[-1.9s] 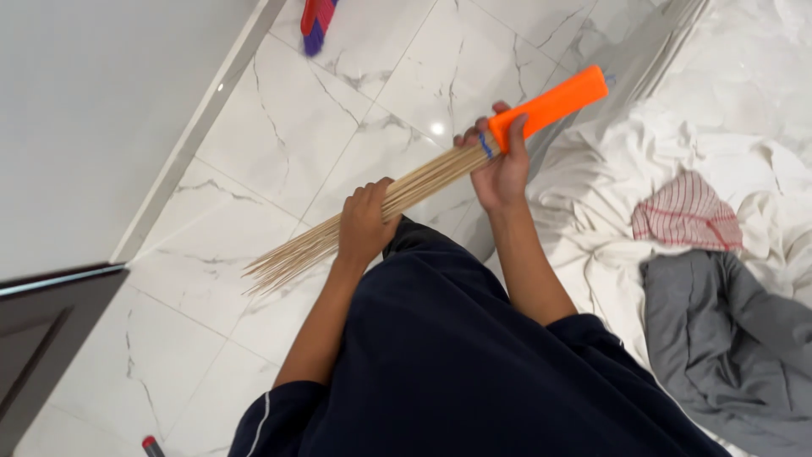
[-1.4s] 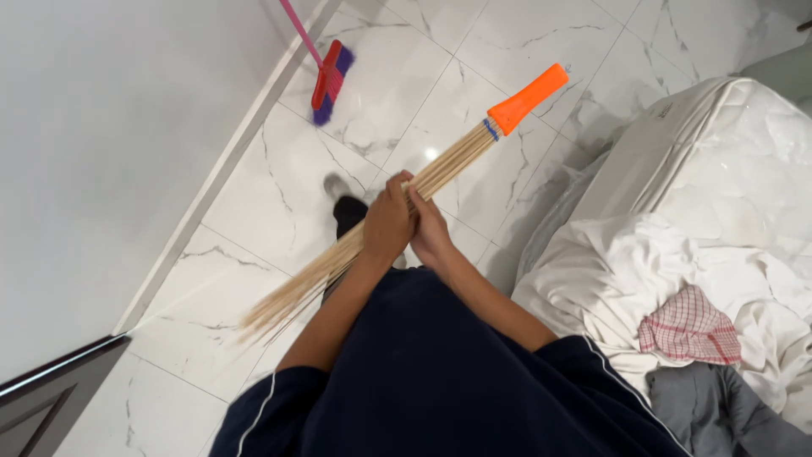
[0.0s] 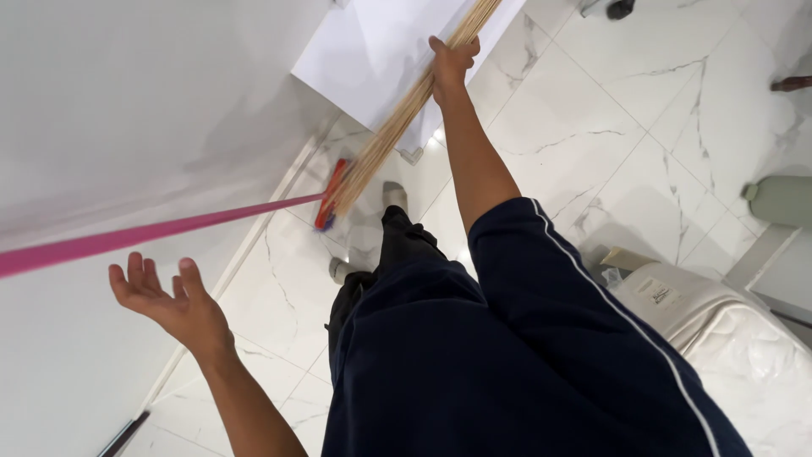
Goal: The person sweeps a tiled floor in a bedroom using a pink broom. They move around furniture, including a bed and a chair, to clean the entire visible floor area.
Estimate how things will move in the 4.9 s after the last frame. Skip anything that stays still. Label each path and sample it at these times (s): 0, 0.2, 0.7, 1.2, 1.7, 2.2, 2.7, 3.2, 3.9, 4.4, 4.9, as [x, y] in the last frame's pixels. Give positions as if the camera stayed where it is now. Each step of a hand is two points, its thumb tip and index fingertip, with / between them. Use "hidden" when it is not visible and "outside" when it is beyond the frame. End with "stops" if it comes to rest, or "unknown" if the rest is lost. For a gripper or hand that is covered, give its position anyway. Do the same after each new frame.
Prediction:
stick broom with orange handle: [438, 72] [415, 63] [429, 6] [429, 6] [429, 6] [429, 6] [429, 6] hidden hidden hidden hidden
pink broom with red and purple head: [190, 223] [181, 224] [314, 270] [532, 358] [760, 358] outside outside outside outside outside outside
left hand: [190, 265]/[114, 266] [173, 234]/[143, 237] [325, 257]/[329, 261] [522, 330]/[500, 328] [673, 350]/[652, 342] [801, 256]/[782, 245] outside outside outside outside outside
right hand: [430, 38]/[474, 35] [424, 22]/[471, 38] [396, 208]/[390, 174] outside outside outside outside outside outside outside outside

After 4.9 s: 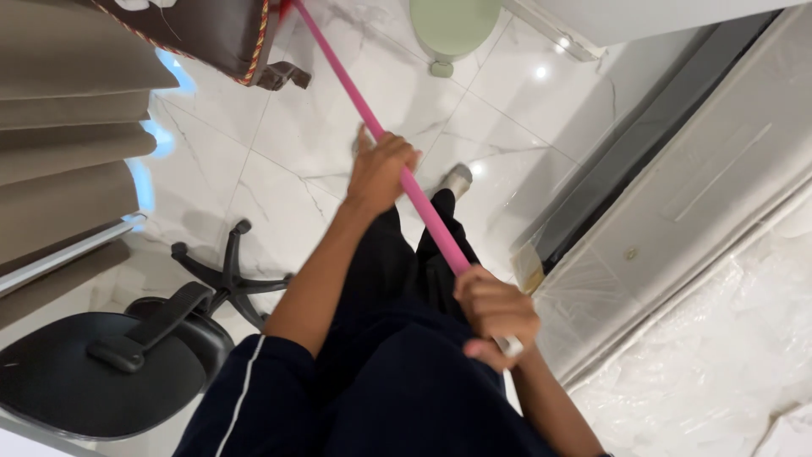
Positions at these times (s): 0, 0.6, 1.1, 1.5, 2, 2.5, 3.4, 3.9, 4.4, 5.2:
pink broom with red and purple head: [384, 142] [402, 154] [362, 136] [343, 175] [327, 187] [321, 195] [371, 348] [229, 314] [216, 319] [109, 219]
left hand: [415, 156]/[403, 169] [439, 156]/[420, 170] [409, 150]/[393, 156] [412, 198]/[387, 204] [389, 212]/[372, 217] [379, 208]/[363, 213] [414, 310]/[399, 318] [290, 279]/[285, 281] [312, 296]/[297, 302] [196, 199]/[194, 201]
right hand: [464, 344]/[490, 340] [446, 324]/[477, 352] [374, 298]/[382, 317] [356, 434]/[377, 445] [316, 400]/[320, 431] [301, 392]/[318, 416] outside outside outside [76, 376]/[110, 390]

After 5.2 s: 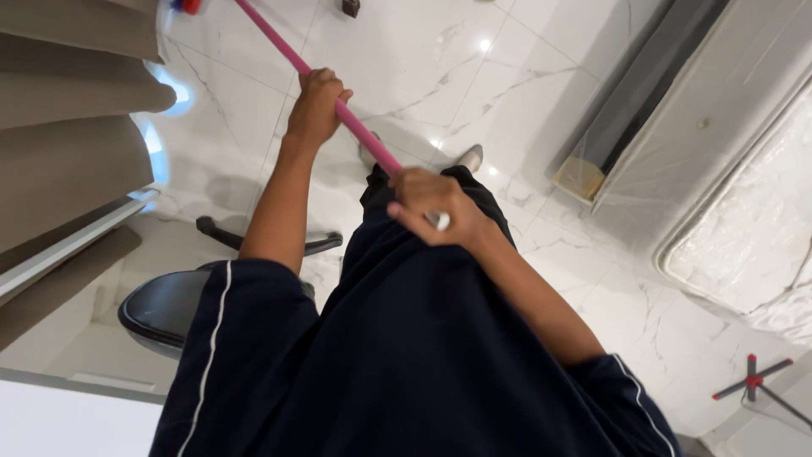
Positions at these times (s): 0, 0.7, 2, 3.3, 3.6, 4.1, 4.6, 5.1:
pink broom with red and purple head: [324, 90] [360, 168] [327, 117] [513, 181] [532, 169] [548, 210] [467, 231] [579, 244]
left hand: [348, 98]/[343, 103] [405, 180]/[398, 183] [360, 137]/[356, 136] [517, 206]/[501, 206] [537, 189]/[524, 191] [548, 235]/[549, 234] [469, 205]/[464, 214] [573, 216]/[555, 227]
right hand: [387, 220]/[422, 231] [455, 354]/[507, 349] [392, 215]/[429, 233] [606, 320]/[581, 344] [596, 323]/[572, 336] [727, 372]/[675, 388] [598, 305]/[612, 307] [696, 389]/[754, 388]

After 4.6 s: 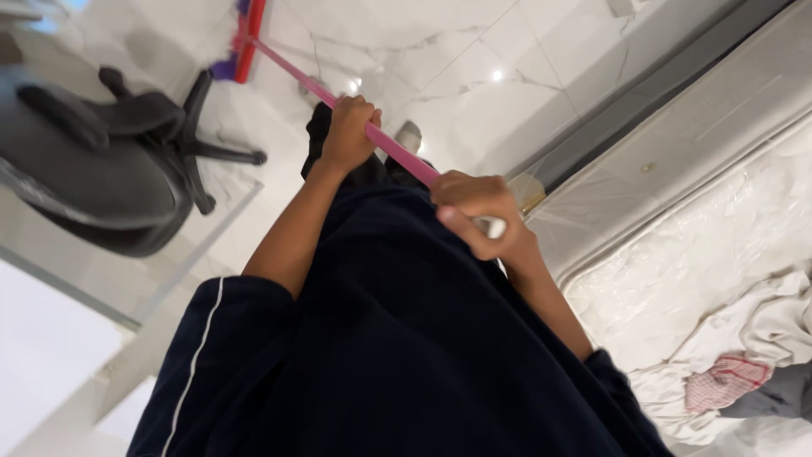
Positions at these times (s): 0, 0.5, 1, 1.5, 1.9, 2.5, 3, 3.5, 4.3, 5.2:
pink broom with red and purple head: [353, 117] [466, 170] [424, 138] [351, 111] [114, 6] outside [259, 24] [323, 67] [480, 148] [417, 184]
left hand: [384, 124]/[377, 132] [485, 173]/[463, 179] [438, 140]/[427, 144] [403, 131]/[392, 131] [208, 25]/[205, 27] [271, 10]/[267, 19] [339, 78]/[332, 79] [359, 93]/[360, 89] [498, 161]/[477, 155] [478, 165]/[449, 180]
right hand: [446, 213]/[466, 234] [511, 339]/[574, 354] [485, 259]/[507, 277] [482, 304]/[538, 293] [178, 68]/[217, 75] [206, 47]/[223, 71] [247, 112]/[270, 153] [371, 175]/[387, 201] [496, 279]/[502, 298] [492, 303]/[506, 318]

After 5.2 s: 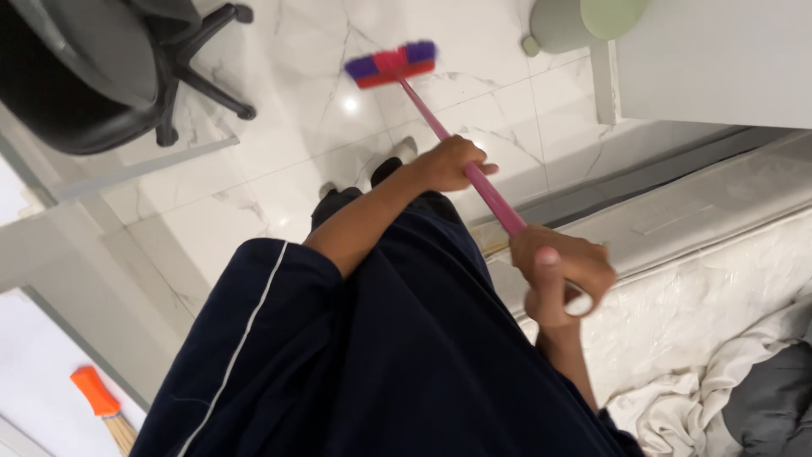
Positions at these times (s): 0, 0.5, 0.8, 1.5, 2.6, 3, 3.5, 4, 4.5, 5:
pink broom with red and purple head: [457, 151] [334, 177] [300, 203] [295, 258] [308, 324] [283, 322] [282, 348] [282, 335] [347, 368] [147, 373]
left hand: [496, 171]/[464, 177] [411, 161]/[390, 182] [372, 185]/[351, 197] [365, 226]/[359, 240] [345, 256]/[348, 264] [343, 259]/[342, 263] [367, 295]/[354, 305] [330, 277]/[327, 295] [404, 322]/[386, 331] [237, 325]/[235, 324]
right hand: [544, 245]/[535, 278] [406, 366]/[440, 361] [329, 340]/[361, 354] [368, 454]/[430, 415] [424, 452]/[459, 407] outside outside outside/[382, 452] outside outside

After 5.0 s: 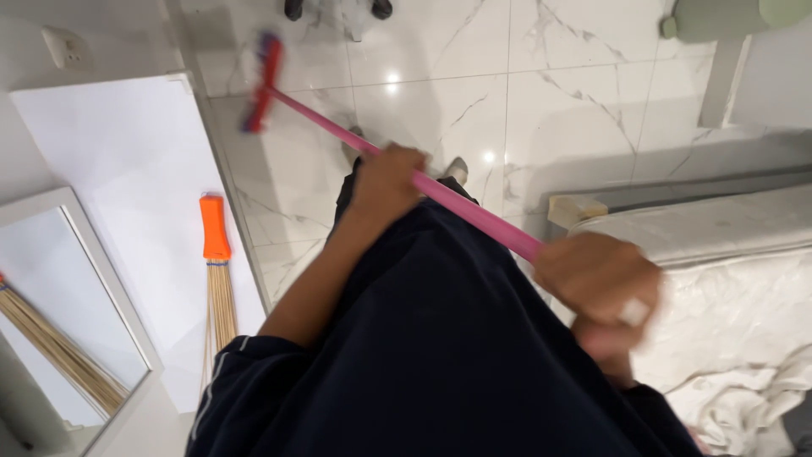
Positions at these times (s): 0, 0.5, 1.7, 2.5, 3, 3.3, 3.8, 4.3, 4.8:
pink broom with red and purple head: [393, 164] [334, 101] [538, 182] [628, 205] [493, 194] [382, 135] [348, 85] [339, 69] [366, 143]
left hand: [425, 174]/[419, 174] [375, 91]/[368, 104] [542, 169]/[519, 184] [612, 199]/[580, 206] [505, 186]/[486, 199] [413, 135]/[393, 151] [393, 95]/[372, 110] [377, 93]/[369, 97] [405, 143]/[388, 161]
right hand: [596, 332]/[615, 318] [463, 169]/[491, 194] [567, 316]/[609, 338] [714, 367]/[759, 360] [671, 393]/[676, 369] [430, 312]/[487, 306] [370, 274]/[416, 281] [390, 167]/[399, 204] [474, 289]/[498, 289]

